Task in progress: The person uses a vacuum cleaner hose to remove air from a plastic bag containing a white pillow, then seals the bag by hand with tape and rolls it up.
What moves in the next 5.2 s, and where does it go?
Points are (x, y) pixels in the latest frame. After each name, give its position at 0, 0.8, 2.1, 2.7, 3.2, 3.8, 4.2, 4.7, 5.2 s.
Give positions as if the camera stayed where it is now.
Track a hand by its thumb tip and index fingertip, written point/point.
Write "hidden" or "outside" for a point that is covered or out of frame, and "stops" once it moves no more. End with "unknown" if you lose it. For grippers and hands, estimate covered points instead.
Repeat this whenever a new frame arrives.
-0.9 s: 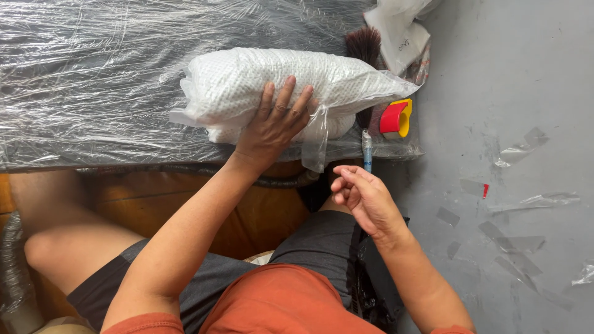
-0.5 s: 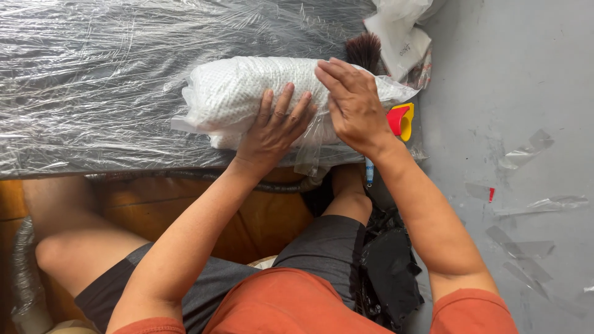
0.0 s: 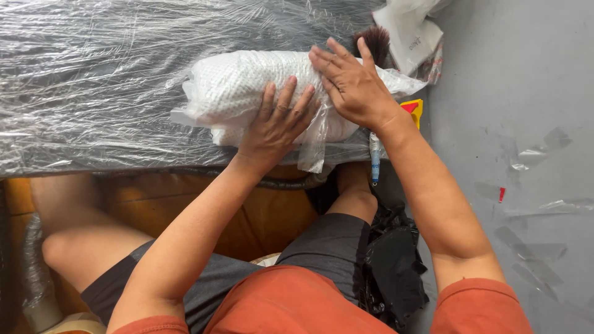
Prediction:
white pillow in plastic bag: (288, 90) (291, 85) stops
strip of clear tape: (315, 141) (328, 131) (323, 134) (323, 134) (327, 115) (335, 97) (326, 111) (321, 121) (312, 126)
left hand: (305, 118)/(321, 102) (299, 127)/(315, 97) (300, 123)/(317, 91) (297, 137)/(314, 92) (294, 138)/(313, 90) (292, 139)/(313, 88) (292, 137)/(307, 88) (291, 138)/(305, 94) (298, 137)/(303, 99)
right hand: (324, 81)/(307, 59) (338, 151)/(332, 161) (330, 80)/(322, 55) (336, 86)/(321, 49) (334, 142)/(333, 134) (353, 108)/(350, 106) (336, 140)/(335, 135) (325, 152)/(323, 147) (308, 160)/(307, 156)

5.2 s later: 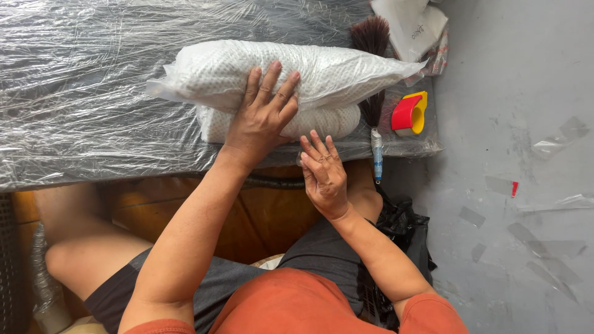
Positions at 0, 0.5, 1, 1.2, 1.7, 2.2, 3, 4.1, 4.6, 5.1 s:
white pillow in plastic bag: (280, 79) (279, 78) (279, 76) (278, 75) (280, 75) (282, 73) (294, 76) (274, 49) (302, 67) (329, 84)
strip of clear tape: (305, 125) (303, 126) (301, 121) (300, 120) (298, 119) (295, 117) hidden hidden hidden hidden
left hand: (293, 137)/(294, 98) (295, 134)/(292, 102) (293, 135)/(291, 101) (287, 135)/(289, 100) (299, 130)/(290, 100) (296, 130)/(290, 100) (300, 84)/(289, 87) (327, 102)/(304, 46) unknown
right hand: (302, 162)/(300, 158) (298, 160)/(297, 154) (295, 148)/(290, 142) (295, 144)/(289, 140) (290, 148)/(286, 136) (275, 156)/(283, 136) (274, 154)/(283, 134) (270, 143)/(283, 118) (318, 194)/(323, 175) (383, 208)/(406, 204)

